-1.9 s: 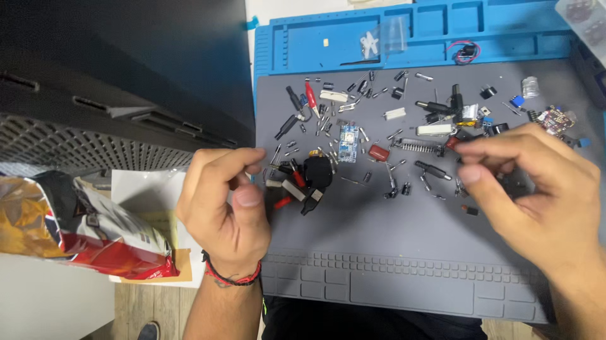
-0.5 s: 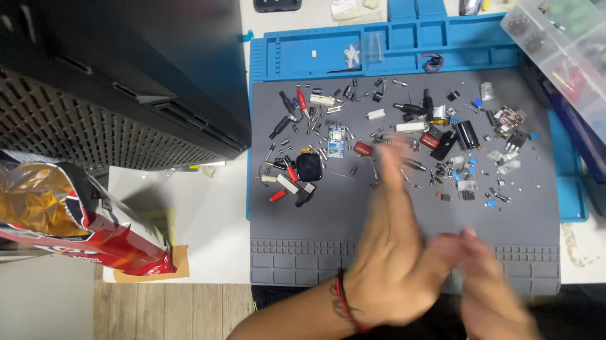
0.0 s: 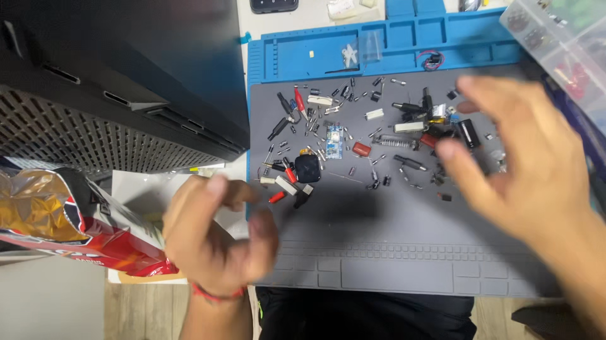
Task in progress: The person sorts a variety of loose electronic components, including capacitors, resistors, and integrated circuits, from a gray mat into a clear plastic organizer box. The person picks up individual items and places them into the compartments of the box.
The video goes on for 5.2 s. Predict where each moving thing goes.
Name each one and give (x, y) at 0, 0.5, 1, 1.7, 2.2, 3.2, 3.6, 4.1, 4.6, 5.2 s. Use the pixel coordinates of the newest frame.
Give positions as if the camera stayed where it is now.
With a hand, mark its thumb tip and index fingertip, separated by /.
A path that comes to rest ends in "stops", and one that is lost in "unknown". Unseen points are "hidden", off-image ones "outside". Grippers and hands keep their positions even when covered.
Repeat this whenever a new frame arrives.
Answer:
black barrel plug: (409, 108) (409, 108) (409, 108) (409, 108) (409, 108) (409, 108) (406, 109) (350, 84) (359, 88) (348, 88)
left hand: (258, 207)/(217, 178) (258, 171)/(263, 155) (251, 175)/(263, 156) (261, 170)/(247, 137) (324, 192)/(309, 142) (368, 118)/(362, 113) (383, 129)/(385, 91) (348, 99)/(347, 72) (351, 99)/(354, 80) (348, 97)/(348, 83)
right hand: (448, 142)/(467, 83) (452, 104)/(460, 79) (453, 104)/(461, 80) (454, 102)/(462, 77) (468, 97)/(476, 68) (425, 116)/(425, 100) (424, 113)/(429, 106) (457, 101)/(456, 74) (444, 114)/(442, 83) (430, 121)/(421, 110)

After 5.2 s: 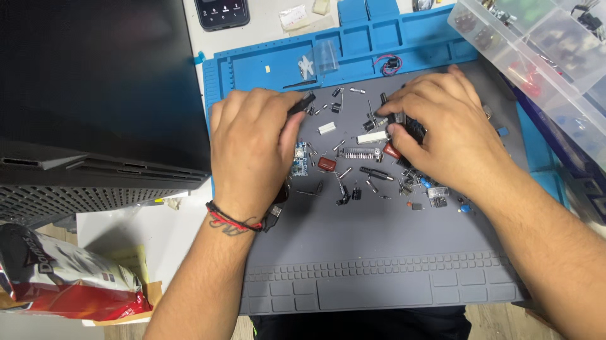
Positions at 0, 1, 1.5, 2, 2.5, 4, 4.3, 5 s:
black barrel plug: (302, 104) (337, 141) (358, 161) (363, 153) (368, 143) hidden hidden hidden
black barrel plug: (387, 106) (397, 103) outside hidden hidden hidden hidden hidden
left hand: (301, 114)/(299, 100) (338, 148)/(335, 138) (361, 166)/(349, 159) (361, 159)/(355, 153) (327, 140)/(351, 143) (274, 146)/(276, 126) (247, 137)/(252, 112) (225, 128)/(235, 102)
right hand: (392, 128)/(382, 116) (411, 103)/(409, 97) outside outside (371, 146)/(375, 136) (543, 45)/(543, 32) (398, 114)/(390, 100) (375, 177)/(389, 162)

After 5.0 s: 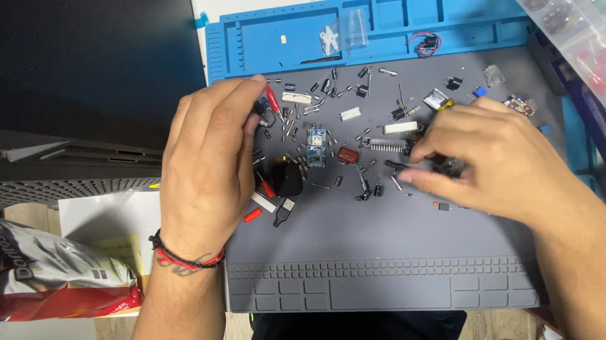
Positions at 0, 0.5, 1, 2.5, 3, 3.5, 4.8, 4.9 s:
black barrel plug: (405, 169) (408, 170) (406, 172) (457, 134) hidden hidden hidden hidden
black barrel plug: (259, 107) hidden hidden hidden hidden hidden (371, 181) (372, 180)
left hand: (244, 115)/(257, 83) (236, 159)/(244, 82) (232, 137)/(245, 87) (322, 146)/(329, 131) (350, 172)/(363, 164) (355, 179)/(366, 157) (363, 189)/(364, 176) (365, 189)/(367, 171)
right hand: (403, 175)/(420, 159) (400, 176)/(418, 163) (401, 175)/(415, 166) (445, 131)/(452, 124) outside outside (378, 187)/(380, 167) (381, 185)/(387, 168)

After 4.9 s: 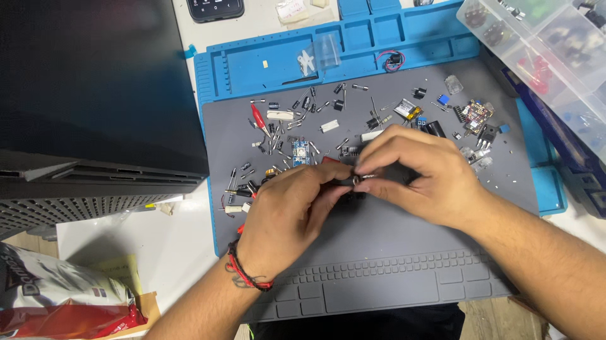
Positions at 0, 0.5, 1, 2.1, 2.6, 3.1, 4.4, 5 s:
black barrel plug: (350, 180) (358, 163) (358, 165) (359, 153) (371, 153) hidden hidden hidden
black barrel plug: hidden hidden hidden (323, 159) (334, 176) (345, 170) (352, 172) (468, 97)
left hand: (344, 189)/(345, 172) (334, 175)/(335, 163) (340, 177)/(338, 171) (324, 168)/(323, 156) (338, 181)/(335, 168) (340, 183)/(334, 176) (345, 183)/(340, 171) (366, 244)/(356, 205)
right hand: (360, 185)/(364, 169) (375, 169)/(368, 151) (366, 178)/(361, 164) (373, 159)/(373, 149) (386, 154)/(385, 148) outside (356, 182)/(347, 158) (487, 97)/(485, 93)

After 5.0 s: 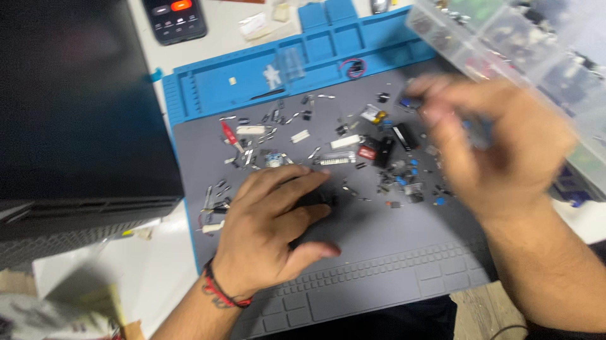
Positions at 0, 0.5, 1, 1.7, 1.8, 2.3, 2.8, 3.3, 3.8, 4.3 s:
black barrel plug: (417, 102) outside hidden hidden hidden hidden hidden hidden hidden hidden
black retractable USB cable: hidden hidden hidden (251, 203) (251, 203) (251, 203) (251, 203) (244, 199) (255, 203) (268, 207)
red plastic sleeve: hidden hidden hidden (226, 241) (226, 241) (226, 241) (226, 241) (226, 231) (225, 222) (225, 211)
white ceramic resistor: hidden hidden hidden (231, 228) (231, 228) (231, 228) (231, 228) (236, 220) (242, 211) (240, 211)
left hand: (334, 253)/(327, 213) (336, 246)/(328, 201) (276, 178)/(272, 147) (221, 217)/(213, 171) (230, 244)/(205, 209) (184, 243)/(194, 239) (189, 226)/(202, 221) (176, 232)/(192, 231) (220, 218)/(215, 214) (224, 211)/(214, 227)
right hand: (433, 101)/(432, 97) outside (573, 32)/(557, 32) (357, 143)/(348, 128) (357, 143)/(350, 128) (357, 149)/(350, 139) (337, 182)/(326, 164) (242, 249)/(196, 248) (263, 236)/(241, 197) (281, 240)/(254, 222)

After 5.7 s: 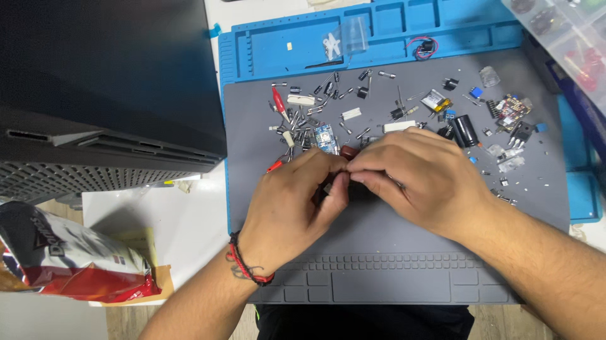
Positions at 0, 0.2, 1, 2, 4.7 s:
black retractable USB cable: hidden hidden (324, 166) (319, 171) (312, 167)
black plug with gold tip: (345, 170) (358, 164) outside hidden hidden
left hand: (343, 178)/(347, 173) (348, 177)/(353, 166) (343, 180)/(333, 169) (340, 177)/(331, 169) (325, 167)/(314, 156)
right hand: (356, 173)/(351, 166) (361, 164)/(359, 155) outside outside outside

